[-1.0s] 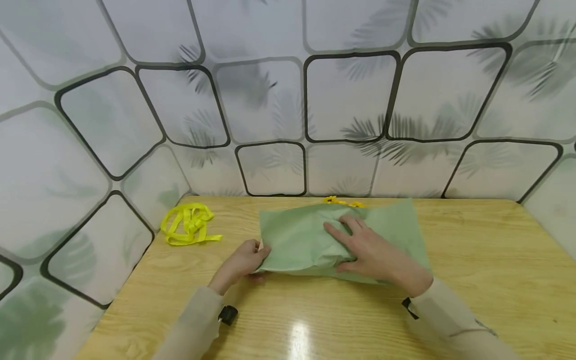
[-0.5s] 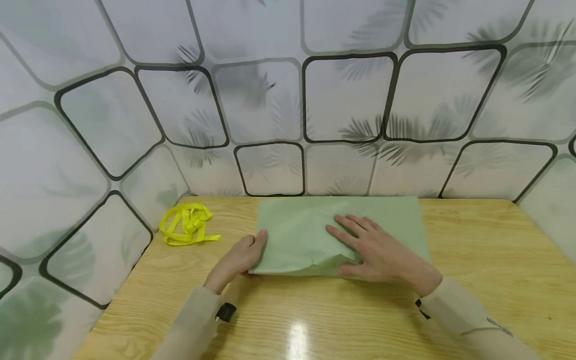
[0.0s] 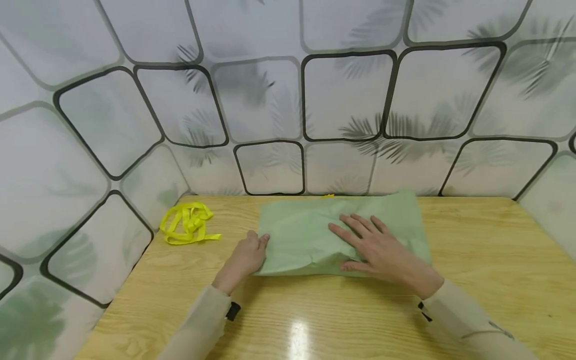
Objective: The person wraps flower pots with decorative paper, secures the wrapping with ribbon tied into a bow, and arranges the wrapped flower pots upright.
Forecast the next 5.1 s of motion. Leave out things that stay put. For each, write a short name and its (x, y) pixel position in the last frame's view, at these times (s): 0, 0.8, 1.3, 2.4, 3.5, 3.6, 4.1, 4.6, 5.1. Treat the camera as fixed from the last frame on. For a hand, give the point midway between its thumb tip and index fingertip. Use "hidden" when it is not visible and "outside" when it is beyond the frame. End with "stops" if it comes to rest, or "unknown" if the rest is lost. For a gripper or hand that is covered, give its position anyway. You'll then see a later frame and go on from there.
green and peach wrapping paper: (338, 236) (338, 238) (336, 237) (338, 237) (338, 236) (341, 235) (350, 238) stops
left hand: (263, 238) (263, 240) (255, 241) (305, 249) (291, 237) (294, 235) (314, 231) (315, 231) (326, 232)
right hand: (334, 245) (316, 242) (315, 238) (316, 236) (317, 239) (317, 239) (316, 237) (327, 241) (332, 243)

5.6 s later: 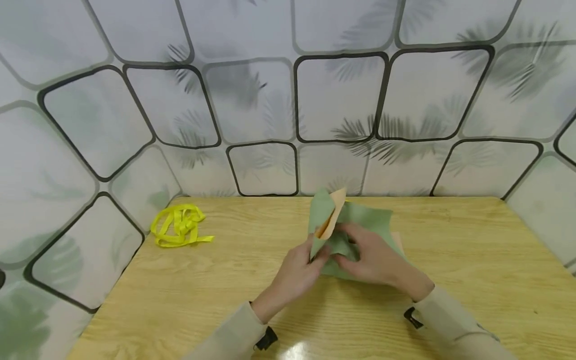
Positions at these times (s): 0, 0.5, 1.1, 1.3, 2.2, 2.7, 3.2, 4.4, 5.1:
green and peach wrapping paper: (347, 240) (346, 240) (347, 239) (346, 239) (345, 235) (345, 236) (347, 236) (357, 240) (359, 240)
left hand: (329, 238) (328, 247) (332, 247) (330, 253) (332, 245) (333, 248) (336, 243) (345, 244) (352, 250)
right hand: (332, 244) (346, 232) (341, 236) (341, 237) (345, 247) (345, 252) (343, 249) (400, 235) (394, 233)

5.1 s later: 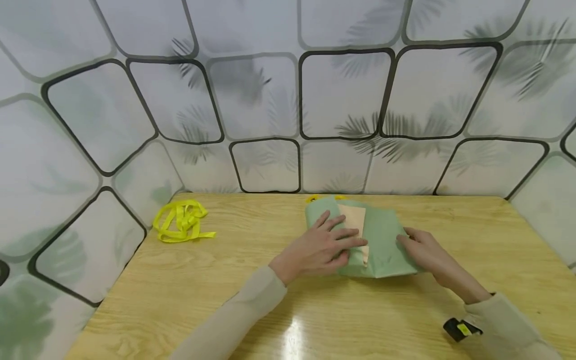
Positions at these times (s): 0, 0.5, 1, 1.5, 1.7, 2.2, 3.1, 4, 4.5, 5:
green and peach wrapping paper: (362, 238) (360, 237) (354, 237) (365, 238) (363, 239) (354, 237) (339, 236) (333, 237) stops
left hand: (355, 248) (353, 249) (352, 246) (350, 248) (351, 243) (348, 240) (329, 239) (326, 217) stops
right hand: (397, 231) (394, 219) (381, 210) (385, 216) (382, 214) (368, 210) (342, 218) (326, 231) (339, 235) (334, 248)

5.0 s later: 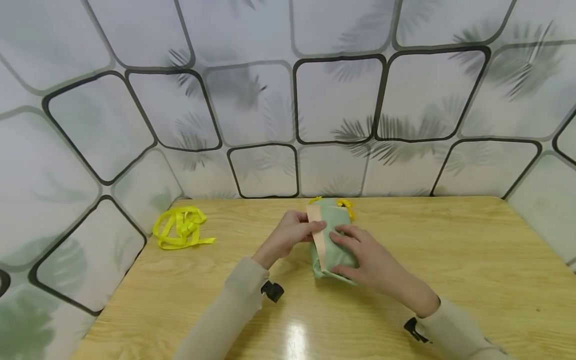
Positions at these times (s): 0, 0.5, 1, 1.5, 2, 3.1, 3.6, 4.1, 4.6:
left hand: (325, 223) (313, 221) (324, 246) (323, 258) (324, 259) (324, 254) (329, 247) (328, 245) (328, 252)

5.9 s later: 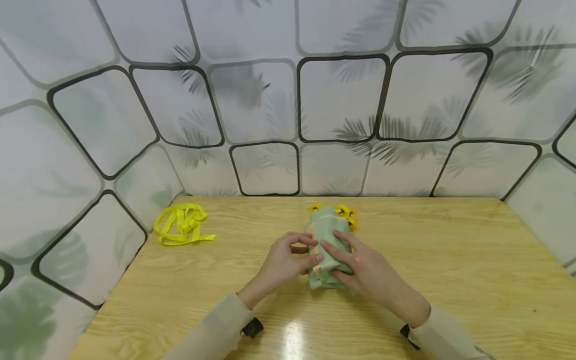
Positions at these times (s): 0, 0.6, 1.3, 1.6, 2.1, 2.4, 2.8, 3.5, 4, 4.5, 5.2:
yellow ribbon: (181, 224) (181, 224) (182, 218) (183, 220) (204, 214) (205, 218) (204, 218) (215, 222) (233, 219) (243, 217) (243, 217)
left hand: (320, 249) (250, 227) (203, 236) (235, 211) (266, 184) (267, 198) (254, 204) (293, 181) (339, 177) (358, 183) (319, 211)

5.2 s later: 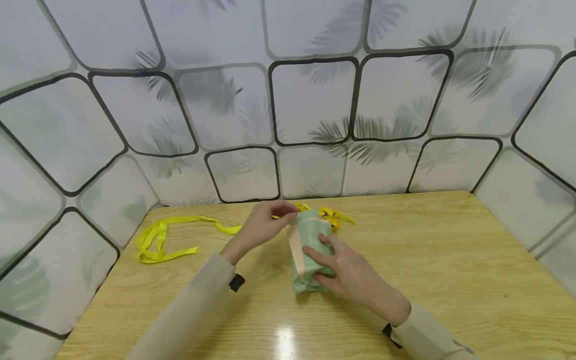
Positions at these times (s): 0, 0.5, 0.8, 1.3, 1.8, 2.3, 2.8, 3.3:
yellow ribbon: (219, 225) (219, 225) (219, 225) (219, 225) (223, 228) (242, 225) (269, 220) (279, 220)
left hand: (299, 214) (308, 270) (307, 271) (307, 269) (312, 271) (312, 270) (315, 267) (319, 259)
right hand: (308, 263) (309, 262) (308, 262) (338, 230) (345, 212) (373, 203) (411, 203) (420, 209)

